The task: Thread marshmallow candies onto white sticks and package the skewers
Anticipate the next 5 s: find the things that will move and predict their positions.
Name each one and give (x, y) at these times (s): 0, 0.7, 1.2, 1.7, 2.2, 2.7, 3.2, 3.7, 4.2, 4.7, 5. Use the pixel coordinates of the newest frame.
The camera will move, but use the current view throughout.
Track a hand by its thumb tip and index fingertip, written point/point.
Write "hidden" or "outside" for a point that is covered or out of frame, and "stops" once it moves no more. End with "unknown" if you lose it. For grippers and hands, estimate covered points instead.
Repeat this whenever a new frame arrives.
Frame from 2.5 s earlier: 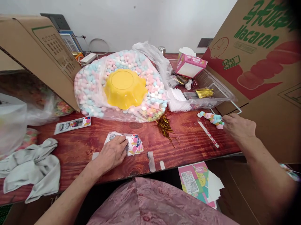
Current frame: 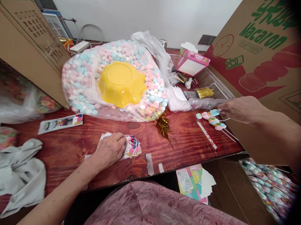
marshmallow skewer on white stick: hidden (155, 151) (154, 163) (156, 161) (158, 155) (158, 152) (157, 147) (149, 149) (153, 149) (148, 147) (145, 151)
left hand: (123, 143)/(125, 143) (146, 146)/(150, 138) (143, 158)/(152, 158) (140, 155)/(143, 142) (122, 140)/(126, 140) (123, 148)/(124, 151) (123, 147)/(118, 152) (124, 149)/(117, 152) (121, 148)/(121, 151) (122, 149)/(121, 152) (123, 150)/(123, 152)

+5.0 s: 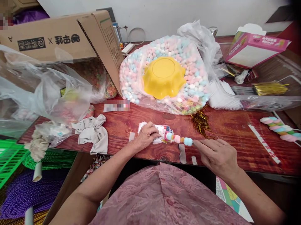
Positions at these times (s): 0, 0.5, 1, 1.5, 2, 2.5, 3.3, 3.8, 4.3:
marshmallow skewer on white stick: (180, 139) (183, 138) (182, 142) (180, 138) (176, 137) (173, 136) (174, 138) (171, 139) (175, 138)
clear printed candy wrapper: (159, 131) (158, 130) (159, 131) (160, 133) (159, 133) (158, 133) (160, 140) (162, 138) (163, 136)
left hand: (160, 134)/(159, 136) (161, 134)/(160, 135) (161, 135)/(160, 136) (162, 137)/(160, 139) (161, 136)/(160, 138) (166, 143)/(163, 131) (168, 150)/(166, 141) (169, 145)/(169, 139) (163, 148)/(170, 127)
right hand: (202, 146)/(193, 143) (201, 147)/(194, 144) (202, 149)/(195, 146) (198, 140)/(193, 141) (197, 141)/(191, 140) (191, 137)/(186, 139) (196, 135)/(189, 134) (195, 139)/(191, 144) (196, 142)/(192, 144)

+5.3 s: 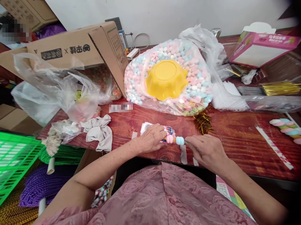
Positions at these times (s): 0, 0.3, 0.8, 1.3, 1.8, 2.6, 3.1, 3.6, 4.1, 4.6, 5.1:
marshmallow skewer on white stick: (172, 139) (169, 138) (160, 136) (152, 134) (146, 134) (149, 132) (146, 135) (149, 135) (147, 136) (151, 134) (153, 135)
clear printed candy wrapper: (162, 137) (158, 130) (138, 119) (128, 122) (127, 118) (129, 122) (130, 120) (129, 123) (132, 122) (129, 123) (137, 124)
left hand: (165, 143)/(165, 138) (166, 139)/(169, 130) (142, 113)/(148, 117) (136, 124)/(138, 124) (130, 118)/(137, 124) (127, 116)/(140, 120) (129, 116)/(141, 113) (137, 120)/(145, 126) (135, 119)/(146, 126) (133, 119)/(143, 118) (140, 121)/(148, 130)
right hand: (190, 142)/(188, 146) (184, 145)/(181, 144) (175, 146)/(171, 143) (161, 142)/(163, 149) (160, 143)/(157, 145) (167, 141)/(160, 137) (157, 144)/(155, 152) (161, 145)/(158, 142) (161, 149)/(153, 145) (162, 143)/(159, 143) (164, 144)/(160, 145)

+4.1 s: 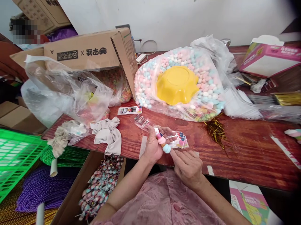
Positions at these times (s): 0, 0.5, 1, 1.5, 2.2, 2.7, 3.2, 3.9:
marshmallow skewer on white stick: (163, 141) (166, 139) (168, 140) (170, 142) (169, 143) (168, 138) (163, 139) (164, 138)
clear printed candy wrapper: (148, 126) (145, 127) (153, 128) (155, 130) (156, 130) (157, 128) (154, 134) (156, 133)
left hand: (151, 123)/(162, 131) (150, 123)/(159, 122) (157, 125)/(164, 135) (159, 124)/(167, 134) (166, 127)/(165, 132) (164, 130)/(167, 130) (152, 123)/(157, 132) (151, 125)/(159, 129)
right hand: (176, 156)/(168, 151) (176, 149)/(173, 149) (178, 150)/(175, 151) (183, 153)/(176, 148) (184, 153)/(176, 149) (177, 148)/(173, 150) (175, 148)/(171, 149) (177, 147)/(177, 152)

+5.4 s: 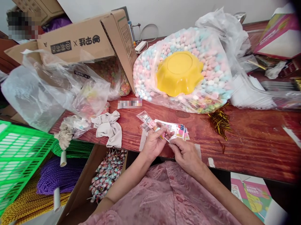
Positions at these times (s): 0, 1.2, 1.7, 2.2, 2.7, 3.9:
marshmallow skewer on white stick: (158, 131) (178, 150) (192, 154) (179, 129) (180, 125) (192, 126)
clear printed candy wrapper: (151, 124) (179, 150) (193, 154) (180, 128) (181, 123) (193, 124)
gold twist tie: hidden hidden hidden hidden (229, 133) (189, 145)
left hand: (165, 127)/(162, 126) (172, 157)/(165, 162) (175, 156)/(173, 162) (169, 140)/(167, 143) (176, 139)/(176, 143) (186, 139)/(185, 144)
right hand: (172, 144)/(169, 147) (176, 154)/(174, 151) (183, 151)/(177, 146) (229, 146)/(229, 147) (234, 135)/(231, 135) (193, 149)/(195, 155)

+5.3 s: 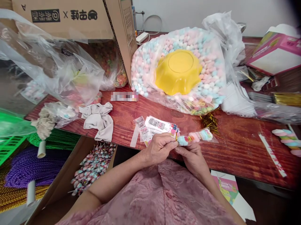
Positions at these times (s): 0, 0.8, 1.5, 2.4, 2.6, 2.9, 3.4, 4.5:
marshmallow skewer on white stick: (193, 137) (196, 195) (160, 144) (101, 167) hidden hidden hidden hidden
clear printed candy wrapper: (196, 137) (202, 201) (158, 145) (99, 166) hidden hidden hidden hidden
gold twist tie: (177, 137) (177, 170) (173, 138) (111, 173) hidden hidden hidden hidden
clear printed candy wrapper: (143, 129) (143, 129) (143, 129) (143, 129) (143, 129) (138, 123) hidden (153, 141)
left hand: (179, 143)/(174, 154) (178, 176)/(173, 171) (184, 123)/(189, 113) (97, 165)/(107, 160) unknown
right hand: (175, 147)/(173, 146) (187, 175)/(176, 176) (175, 136)/(175, 144) (119, 170)/(119, 167) (145, 141)/(143, 140) (168, 146)/(166, 143) (170, 139)/(167, 132) (174, 136)/(171, 131)

